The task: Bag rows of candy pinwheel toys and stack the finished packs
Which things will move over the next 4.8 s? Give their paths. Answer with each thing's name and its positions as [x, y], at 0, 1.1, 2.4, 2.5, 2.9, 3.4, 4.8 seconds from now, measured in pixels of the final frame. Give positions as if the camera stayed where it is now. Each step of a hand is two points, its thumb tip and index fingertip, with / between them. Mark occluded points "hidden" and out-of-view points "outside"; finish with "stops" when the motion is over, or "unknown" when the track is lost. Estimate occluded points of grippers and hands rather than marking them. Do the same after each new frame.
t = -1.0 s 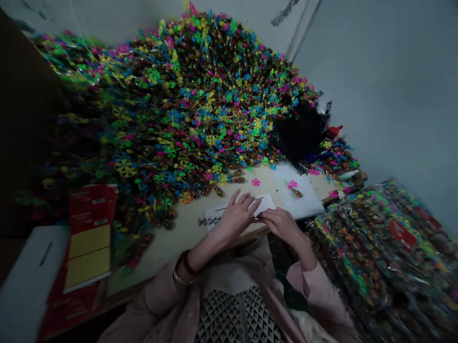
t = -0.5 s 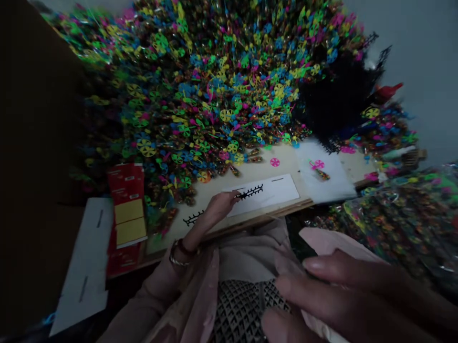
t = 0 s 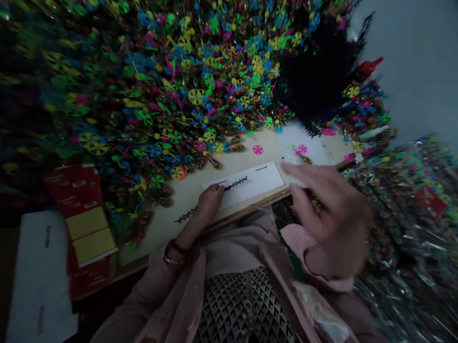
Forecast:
pink candy pinwheel toy: [304, 156] [243, 179] [235, 184] stops
yellow candy pinwheel toy: hidden [213, 161] [234, 180] [236, 184] [235, 183] [236, 187] hidden
right hand: [294, 196]/[283, 173] [248, 186]/[245, 175] [235, 185]/[236, 177] [235, 176]/[241, 173] [238, 193]/[241, 186] [238, 196]/[240, 186] [208, 167]/[213, 159]

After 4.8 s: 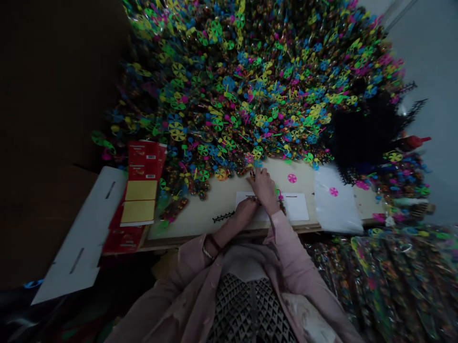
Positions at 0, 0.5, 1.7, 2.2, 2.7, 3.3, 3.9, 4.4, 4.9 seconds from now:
black plastic clip strip: [245, 208] [250, 207] [248, 204] [251, 203] [252, 206] [255, 202] [247, 205] [253, 203] [252, 201]
orange-pink candy pinwheel toy: [252, 173] [286, 200] [263, 205] stops
blue candy pinwheel toy: hidden hidden [248, 171] [256, 202] [255, 203] [258, 204] stops
green candy pinwheel toy: hidden hidden hidden hidden hidden [219, 174] [239, 183] [250, 200] [252, 203]
left hand: [255, 205]/[259, 204] [258, 203]/[258, 206] [249, 206]/[250, 208] [251, 204]/[255, 205] [249, 207]/[253, 209] [238, 210]/[243, 206] [241, 210]/[242, 211] [243, 210]/[243, 211] [238, 208]/[242, 207]
right hand: [253, 178]/[258, 172] [285, 204]/[289, 190] [249, 176]/[246, 170] [258, 211]/[259, 203] [259, 212]/[257, 200] [219, 180]/[219, 171] [239, 185]/[240, 179] [251, 215]/[249, 205] [213, 181]/[219, 176]

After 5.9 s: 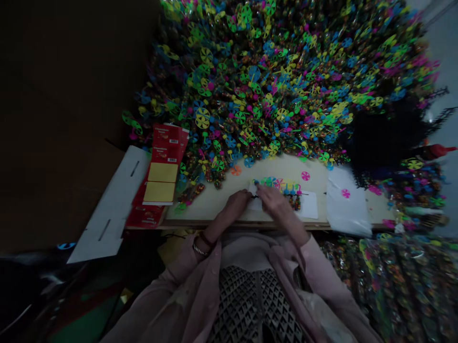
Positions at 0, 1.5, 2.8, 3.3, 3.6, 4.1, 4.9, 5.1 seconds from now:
candy pinwheel toy: [258, 190] [265, 200] hidden hidden hidden hidden hidden hidden
blue candy pinwheel toy: hidden hidden [251, 159] [260, 173] [261, 189] [246, 189] [249, 197] [251, 198]
left hand: [250, 198]/[252, 200] [249, 199]/[253, 199] [245, 200]/[248, 191] [246, 198]/[247, 198] [245, 197]/[246, 197] [245, 199]/[246, 200] [243, 201]/[250, 196] [242, 202]/[253, 198]
right hand: [264, 196]/[255, 191] [265, 189]/[259, 193] [250, 163]/[250, 157] [272, 169]/[271, 168] [262, 192]/[262, 186] [243, 181]/[248, 186] [248, 186]/[250, 186] [248, 186]/[250, 187]

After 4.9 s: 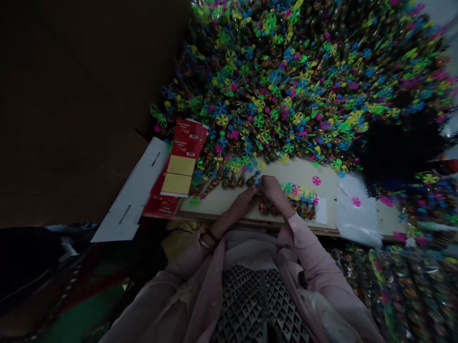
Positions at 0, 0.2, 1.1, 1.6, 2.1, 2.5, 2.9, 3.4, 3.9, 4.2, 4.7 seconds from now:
black plastic clip strip: [281, 196] [281, 197] [281, 198] [286, 198] [285, 198] [290, 197] [290, 197] [326, 208] [384, 234] [297, 199] [298, 199]
yellow candy pinwheel toy: [251, 179] [251, 179] [291, 170] [259, 194] [259, 197] hidden hidden hidden hidden hidden hidden
left hand: [256, 199]/[263, 194] [254, 200]/[265, 197] [260, 200]/[262, 196] [260, 197]/[259, 195] [260, 196]/[249, 186] [257, 196]/[252, 176] [256, 196]/[250, 173] [257, 189]/[254, 177] [268, 206]/[267, 199] [247, 195]/[246, 186] [279, 218]/[288, 205]
right hand: [261, 185]/[262, 185] [261, 185]/[262, 186] [282, 169]/[282, 168] [264, 205]/[264, 193] [261, 207]/[257, 193] [324, 214]/[322, 203] [323, 208]/[319, 206] [372, 217]/[363, 214] [371, 227]/[361, 223] [263, 199]/[261, 198] [330, 210]/[329, 205]

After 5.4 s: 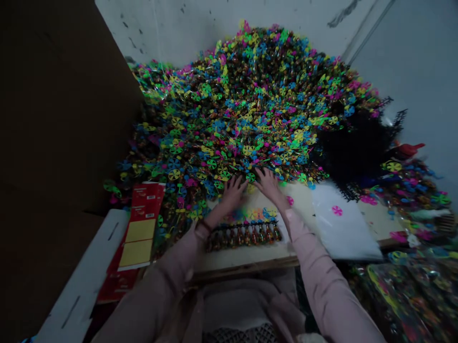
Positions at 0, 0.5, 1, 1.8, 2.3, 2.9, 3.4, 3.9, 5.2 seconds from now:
black plastic clip strip: [242, 225] [242, 225] [242, 225] [242, 225] [242, 225] [245, 237] stops
green candy pinwheel toy with pink cap: hidden hidden hidden hidden [234, 202] [290, 226] [282, 230] [283, 228] [279, 231]
left hand: [247, 196]/[250, 182] [252, 209]/[259, 200] [195, 248]/[184, 228] [231, 190]/[235, 175] [226, 212]/[228, 208] [235, 236]/[239, 233] [248, 199]/[249, 201] [253, 191]/[255, 187] [240, 186]/[241, 183]
right hand: [259, 182]/[258, 170] [276, 198]/[275, 187] [224, 239]/[222, 225] [253, 201]/[250, 193] [230, 202]/[236, 199] [293, 235]/[293, 223] [282, 245]/[277, 231] [282, 242]/[280, 230] [257, 198]/[258, 187]

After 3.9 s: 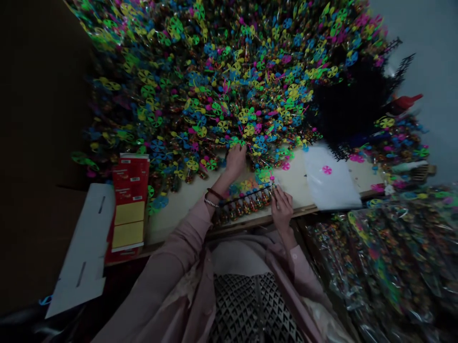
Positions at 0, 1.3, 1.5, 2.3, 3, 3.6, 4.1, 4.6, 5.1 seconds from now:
candy pinwheel toy with blue cap: hidden [249, 152] [258, 152] [283, 191] [269, 189] [268, 193] [262, 190] hidden hidden
green candy pinwheel toy: hidden [235, 165] [235, 165] [235, 165] [235, 165] [235, 165] [235, 165] [232, 163] [244, 195]
left hand: [244, 156]/[245, 152] [229, 150]/[231, 148] [219, 156]/[221, 149] [252, 199]/[253, 186] [251, 200]/[248, 190] [258, 199]/[254, 189] [259, 198]/[260, 190] [239, 167]/[234, 161] [246, 199]/[246, 188]
right hand: [274, 200]/[271, 189] [249, 163]/[249, 152] [257, 160]/[257, 148] [283, 198]/[282, 190] [262, 197]/[264, 188] [269, 205]/[266, 194] [261, 201]/[258, 188] [257, 199]/[258, 187] [256, 205]/[258, 191]

